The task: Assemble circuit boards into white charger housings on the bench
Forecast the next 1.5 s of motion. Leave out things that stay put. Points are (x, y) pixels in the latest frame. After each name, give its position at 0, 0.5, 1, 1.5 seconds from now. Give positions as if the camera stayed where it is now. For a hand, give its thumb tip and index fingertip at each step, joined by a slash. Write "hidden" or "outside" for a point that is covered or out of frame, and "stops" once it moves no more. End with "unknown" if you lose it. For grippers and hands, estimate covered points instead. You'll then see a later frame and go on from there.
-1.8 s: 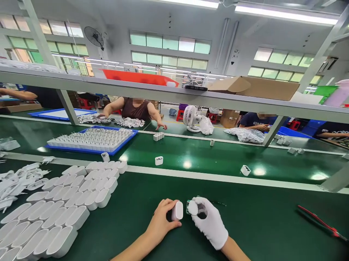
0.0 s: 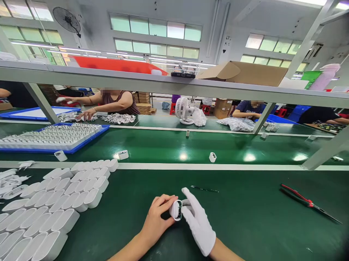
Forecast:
white charger housing: (176, 210) (171, 206) (169, 210) (169, 214)
circuit board with white cap: (178, 210) (171, 206) (169, 209) (169, 213)
black tweezers: (205, 189) (197, 187) (182, 200) (178, 211)
right hand: (184, 210)/(182, 192) (199, 191)/(197, 184) (194, 199)/(186, 199) (193, 211)/(182, 210)

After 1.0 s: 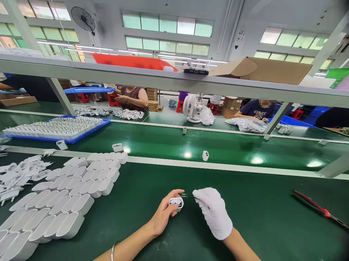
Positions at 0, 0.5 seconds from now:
black tweezers: (189, 196) (185, 205)
right hand: (200, 196)/(193, 195) (199, 207)/(188, 205)

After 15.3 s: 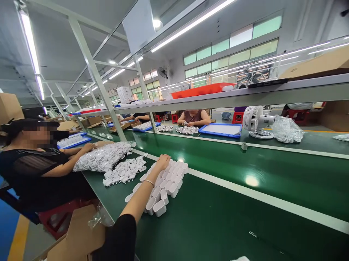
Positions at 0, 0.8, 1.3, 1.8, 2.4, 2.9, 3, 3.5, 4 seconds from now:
white charger housing: hidden (161, 203) (223, 216) (230, 221) (237, 254) (237, 260) (237, 260) (237, 260) outside
circuit board with white cap: hidden hidden (255, 257) (260, 253) (261, 259) outside outside (242, 257) hidden
left hand: (170, 159)/(168, 157) (162, 202)/(161, 197) (219, 225)/(218, 214) (236, 233)/(236, 215) (237, 260)/outside outside/(265, 251) outside/(265, 252) outside/(263, 246) outside/(245, 216)

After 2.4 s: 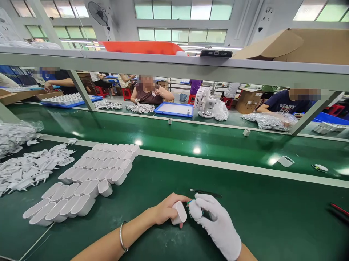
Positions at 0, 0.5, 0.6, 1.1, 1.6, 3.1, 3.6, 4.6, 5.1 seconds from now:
black tweezers: (206, 193) (206, 193) (206, 193) (206, 193) (206, 193) (205, 194) (197, 199) (195, 195) (202, 195)
white charger housing: (179, 213) (179, 219) (179, 220) (179, 221) (185, 227) (192, 203) (189, 200) stops
circuit board with white cap: (195, 210) (188, 217) (186, 219) (182, 217) hidden (193, 203) (189, 200) stops
left hand: (178, 219)/(195, 210) (173, 225)/(198, 202) (173, 226)/(198, 203) (175, 226)/(197, 200) (188, 221)/(187, 181) (188, 208)/(195, 195) (188, 203)/(193, 194) (184, 204)/(195, 195) (184, 204)/(194, 197)

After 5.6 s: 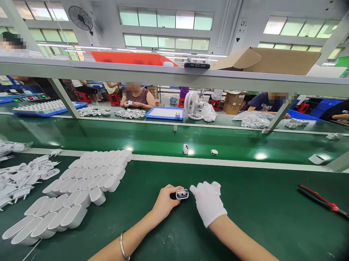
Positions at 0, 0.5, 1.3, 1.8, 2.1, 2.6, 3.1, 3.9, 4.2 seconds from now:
black tweezers: (189, 191) (186, 191) (184, 191) (198, 197) (201, 195) (207, 192) stops
white charger housing: (182, 194) (179, 194) (180, 196) (179, 195) (170, 195) (205, 153) (194, 153) stops
circuit board with white cap: (182, 194) (179, 194) (179, 196) (179, 195) (194, 172) (206, 153) (194, 152) stops
white charger housing: (97, 196) (97, 196) (97, 196) (97, 196) (97, 196) (96, 195) (151, 201) (172, 192) (176, 195)
circuit board with white cap: (214, 152) (214, 152) (214, 152) (214, 152) (214, 152) (214, 152) (163, 178) (187, 209) (186, 206)
left hand: (178, 200)/(186, 191) (177, 200)/(186, 191) (177, 202)/(186, 191) (180, 200)/(186, 192) (163, 187)/(165, 184) (100, 198)/(102, 199) (140, 209)/(149, 198) (174, 202)/(177, 187) (172, 204)/(183, 185)
right hand: (200, 193)/(194, 195) (198, 194)/(195, 197) (193, 195)/(190, 198) (204, 196)/(201, 195) (183, 186)/(180, 178) (191, 150)/(194, 143) (174, 174)/(173, 178) (194, 214)/(187, 200) (190, 205)/(190, 191)

